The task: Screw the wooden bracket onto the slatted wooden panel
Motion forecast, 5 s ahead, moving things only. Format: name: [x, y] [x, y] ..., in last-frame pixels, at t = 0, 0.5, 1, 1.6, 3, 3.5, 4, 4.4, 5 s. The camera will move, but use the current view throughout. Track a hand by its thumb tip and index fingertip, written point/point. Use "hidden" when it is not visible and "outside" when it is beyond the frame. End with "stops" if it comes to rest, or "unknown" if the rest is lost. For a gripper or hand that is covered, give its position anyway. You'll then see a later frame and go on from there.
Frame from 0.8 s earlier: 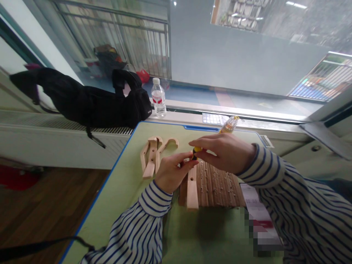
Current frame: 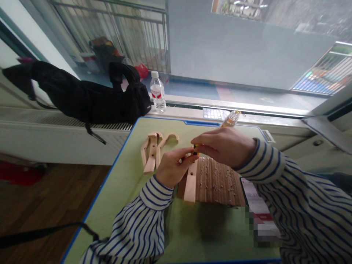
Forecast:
left hand: [197, 157]/[197, 150] [184, 169]/[182, 173] [185, 170]/[183, 168] [188, 171]/[186, 158] [189, 203]/[185, 162] [192, 176]/[195, 169] [187, 192]/[198, 190] [189, 187]/[200, 188] [185, 162]/[186, 156]
right hand: [198, 149]/[192, 147] [198, 151]/[189, 142] [199, 152]/[189, 145] [198, 151]/[186, 141] [197, 156]/[188, 143] [197, 150]/[191, 147] [194, 149]/[189, 148] [195, 152]/[189, 147] [196, 153]/[188, 144]

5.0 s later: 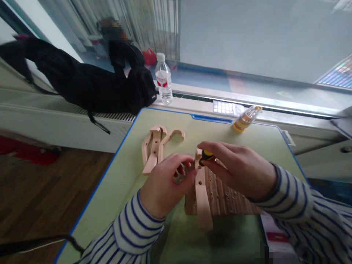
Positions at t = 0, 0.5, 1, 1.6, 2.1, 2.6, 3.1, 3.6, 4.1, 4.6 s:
yellow and black screwdriver: [206, 155] [210, 156] [208, 156] [207, 154] [208, 156] [203, 157] [200, 159] [204, 162] [206, 163] [204, 158]
left hand: [191, 171]/[193, 162] [214, 166]/[207, 160] [210, 168]/[205, 161] [209, 168]/[206, 160] [209, 168]/[206, 157] [207, 166]/[204, 159] [204, 167]/[201, 163] [209, 168]/[205, 163] [199, 179]/[188, 181] [199, 179]/[188, 181]
right hand: [207, 162]/[198, 149] [219, 165]/[205, 152] [214, 165]/[207, 158] [210, 162]/[211, 158] [210, 164]/[212, 160] [210, 166]/[199, 161] [207, 168]/[197, 165] [212, 167]/[203, 166] [211, 168]/[199, 163] [205, 164]/[199, 155]

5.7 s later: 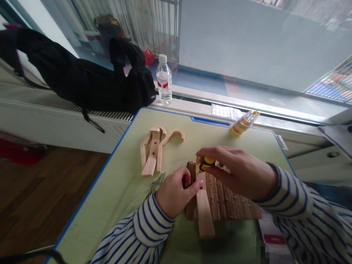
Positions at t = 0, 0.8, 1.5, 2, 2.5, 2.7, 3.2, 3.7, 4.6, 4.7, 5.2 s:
left hand: [200, 181]/[189, 183] [199, 181]/[189, 184] [200, 182]/[189, 185] [200, 181]/[190, 184] [200, 181]/[190, 185] [200, 181]/[190, 185] [201, 181]/[190, 185] [200, 181]/[190, 181] [198, 180]/[192, 160] stops
right hand: [210, 169]/[198, 157] [211, 168]/[208, 154] [213, 171]/[197, 157] [212, 173]/[202, 163] [209, 170]/[203, 157] [209, 167]/[205, 154] [215, 171]/[201, 154] [210, 170]/[205, 161] [208, 166]/[207, 163] [209, 167]/[208, 164] [210, 167]/[208, 161]

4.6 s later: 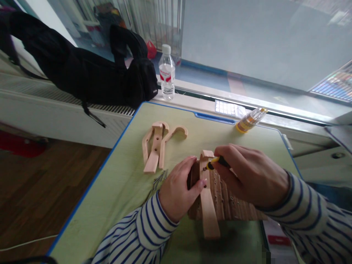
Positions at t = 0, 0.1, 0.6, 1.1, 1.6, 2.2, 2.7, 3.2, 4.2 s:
right hand: [217, 166]/[216, 162] [217, 166]/[216, 163] [220, 166]/[217, 160] [220, 170]/[216, 166] [217, 169]/[219, 166] [216, 168]/[212, 162] [218, 170]/[210, 161] [217, 168]/[215, 165] [219, 175]/[208, 158]

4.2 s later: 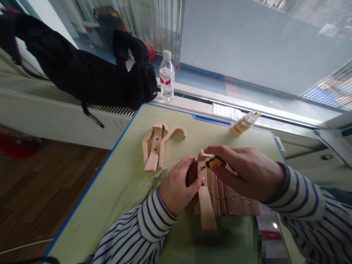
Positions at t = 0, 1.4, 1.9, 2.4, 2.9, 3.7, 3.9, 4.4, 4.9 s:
right hand: [216, 171]/[206, 156] [211, 165]/[215, 161] [218, 165]/[209, 155] [214, 167]/[212, 163] [211, 163]/[216, 163] [215, 168]/[210, 162] [215, 168]/[211, 162] [214, 168]/[213, 161] [213, 165]/[214, 160]

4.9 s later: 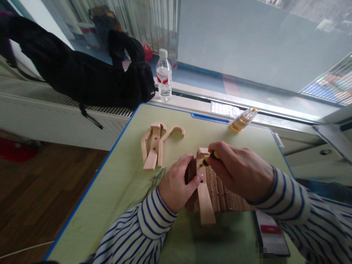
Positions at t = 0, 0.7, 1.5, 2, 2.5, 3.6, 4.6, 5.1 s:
yellow and black screwdriver: [211, 157] [205, 161] [211, 158] [214, 156] [210, 157] [205, 160] [213, 153] [212, 152]
left hand: [200, 174]/[196, 156] [199, 174]/[196, 156] [199, 173]/[194, 156] [199, 174]/[194, 156] [199, 175]/[193, 155] [199, 175]/[197, 157] [209, 163]/[208, 157] [210, 164]/[211, 157]
right hand: [209, 161]/[210, 157] [210, 165]/[205, 160] [212, 164]/[212, 157] [209, 161]/[213, 155] [212, 163]/[207, 157] [207, 155]/[212, 155] [208, 161]/[206, 148] [213, 159]/[211, 154]

